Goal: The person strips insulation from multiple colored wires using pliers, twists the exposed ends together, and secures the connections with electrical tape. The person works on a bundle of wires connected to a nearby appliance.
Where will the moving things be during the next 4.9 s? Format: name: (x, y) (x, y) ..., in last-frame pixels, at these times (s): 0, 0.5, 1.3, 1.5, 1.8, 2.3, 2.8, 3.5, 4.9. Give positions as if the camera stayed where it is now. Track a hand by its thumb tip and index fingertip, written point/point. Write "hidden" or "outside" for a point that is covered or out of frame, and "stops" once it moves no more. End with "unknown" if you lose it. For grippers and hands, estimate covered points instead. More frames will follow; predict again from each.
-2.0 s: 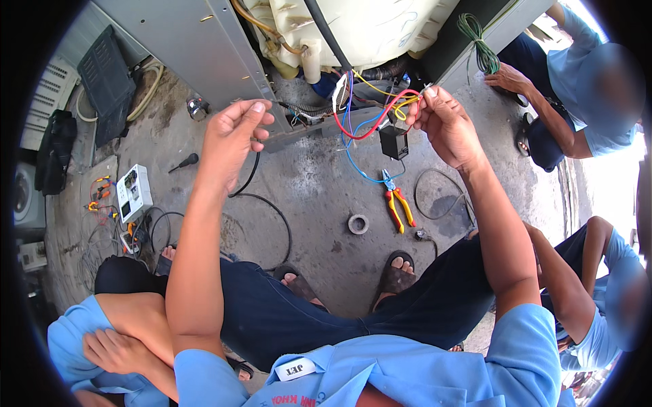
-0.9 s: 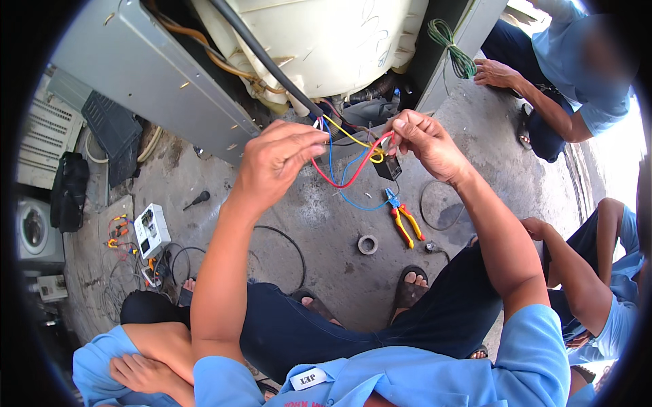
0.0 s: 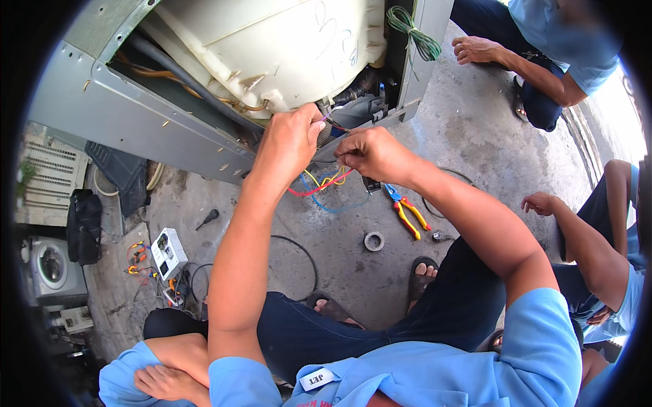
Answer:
bundle of colored wires with black capacitor: (324, 180) (327, 179) (321, 181) (321, 184) (329, 182) (325, 184) (320, 178) (317, 176) (335, 141)
left hand: (320, 123)/(315, 121) (337, 139)/(331, 131) (340, 140)/(336, 134) (342, 145)/(337, 135) (344, 146)/(341, 137) (343, 141)/(338, 134) (337, 131)/(332, 124) (332, 130)/(325, 122) (304, 231)/(300, 229)
right hand: (347, 160)/(337, 149) (346, 128)/(339, 124) (355, 140)/(348, 133) (367, 141)/(358, 126) (352, 139)/(359, 144) (351, 124)/(361, 135) (346, 126)/(356, 111) (338, 121)/(351, 114) (351, 113)/(344, 112)

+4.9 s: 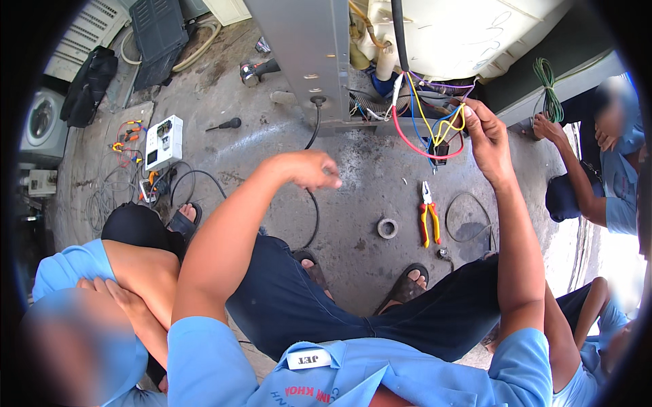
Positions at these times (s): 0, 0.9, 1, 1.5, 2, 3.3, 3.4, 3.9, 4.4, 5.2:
bundle of colored wires with black capacitor: (430, 122) (435, 119) (433, 118) (421, 116) stops
left hand: (339, 186)/(331, 182) (374, 120)/(373, 117) (378, 117)/(379, 114) (344, 107)/(346, 115) (362, 118)/(362, 117) (361, 118)/(358, 113) (361, 117)/(358, 112) unknown

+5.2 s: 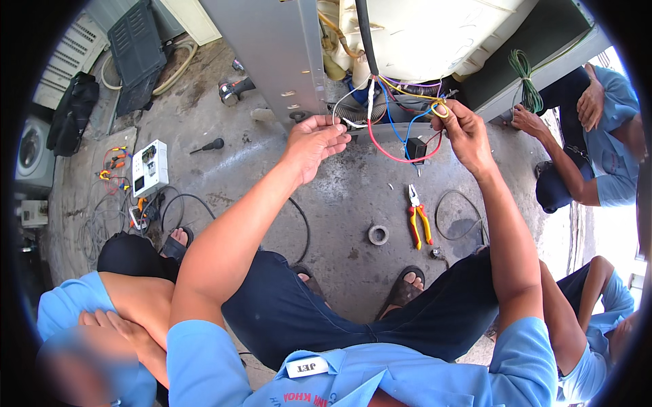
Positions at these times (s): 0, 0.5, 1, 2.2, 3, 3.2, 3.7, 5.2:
right hand: (438, 108)/(430, 106) (439, 109)/(431, 107) (439, 109)/(431, 107) (438, 109)/(431, 106) (439, 109)/(432, 105) (443, 110)/(447, 93) (440, 111)/(435, 101) (440, 112)/(434, 102)

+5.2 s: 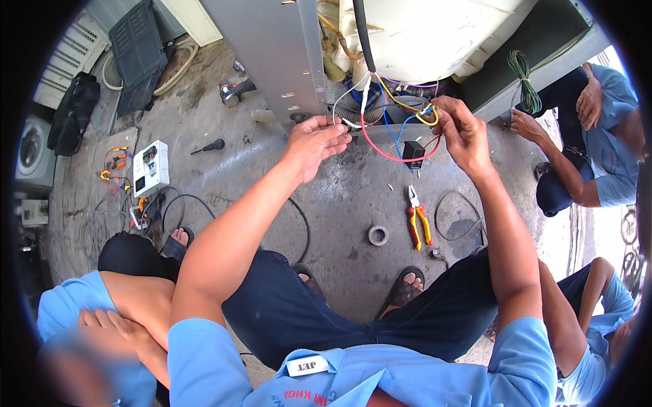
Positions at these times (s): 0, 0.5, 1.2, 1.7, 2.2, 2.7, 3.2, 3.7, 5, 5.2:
bundle of colored wires with black capacitor: (397, 118) (397, 117) (397, 117) (399, 116) (407, 117) (412, 114) (403, 115) stops
right hand: (438, 113)/(432, 103) (437, 113)/(431, 103) (437, 112)/(432, 102) (438, 113)/(432, 103) (446, 111)/(439, 100) (457, 110)/(449, 95) (445, 111)/(438, 102) stops

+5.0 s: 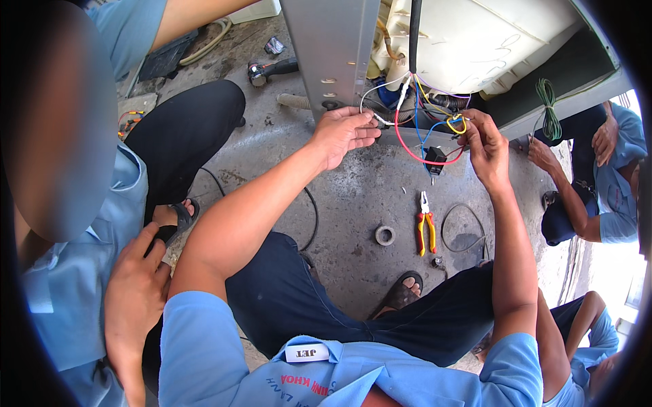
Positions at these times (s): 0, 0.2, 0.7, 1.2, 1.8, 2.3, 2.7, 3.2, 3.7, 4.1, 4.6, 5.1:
bundle of colored wires with black capacitor: (428, 122) (426, 122) (425, 122) (424, 121) (426, 121) (426, 121) (426, 121) (425, 121) (424, 122) (421, 123) (411, 121) (405, 123)
right hand: (466, 125)/(462, 115) (467, 125)/(462, 115) (465, 125)/(462, 114) (465, 125)/(462, 114) (466, 125)/(463, 114) (466, 125)/(463, 114) (466, 125)/(463, 114) (465, 125)/(461, 114) (465, 125)/(461, 114) (456, 129)/(453, 120) (445, 133)/(442, 124) (441, 134)/(436, 124)

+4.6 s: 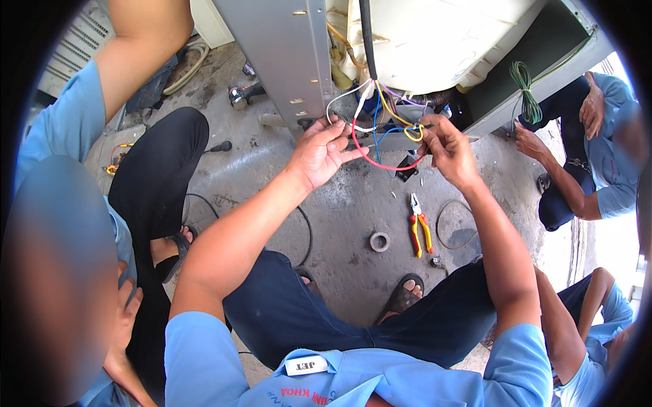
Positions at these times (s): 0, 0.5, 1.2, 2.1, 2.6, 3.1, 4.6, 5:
bundle of colored wires with black capacitor: (386, 126) (381, 129) (376, 131) (381, 134) (381, 132) (378, 135) (381, 149) (380, 148)
right hand: (423, 133)/(420, 125) (419, 135)/(414, 126) (415, 135)/(410, 127) (413, 143)/(410, 132) (425, 146)/(412, 136) (395, 181)/(394, 184) (407, 188)/(405, 210) (407, 188)/(403, 209)

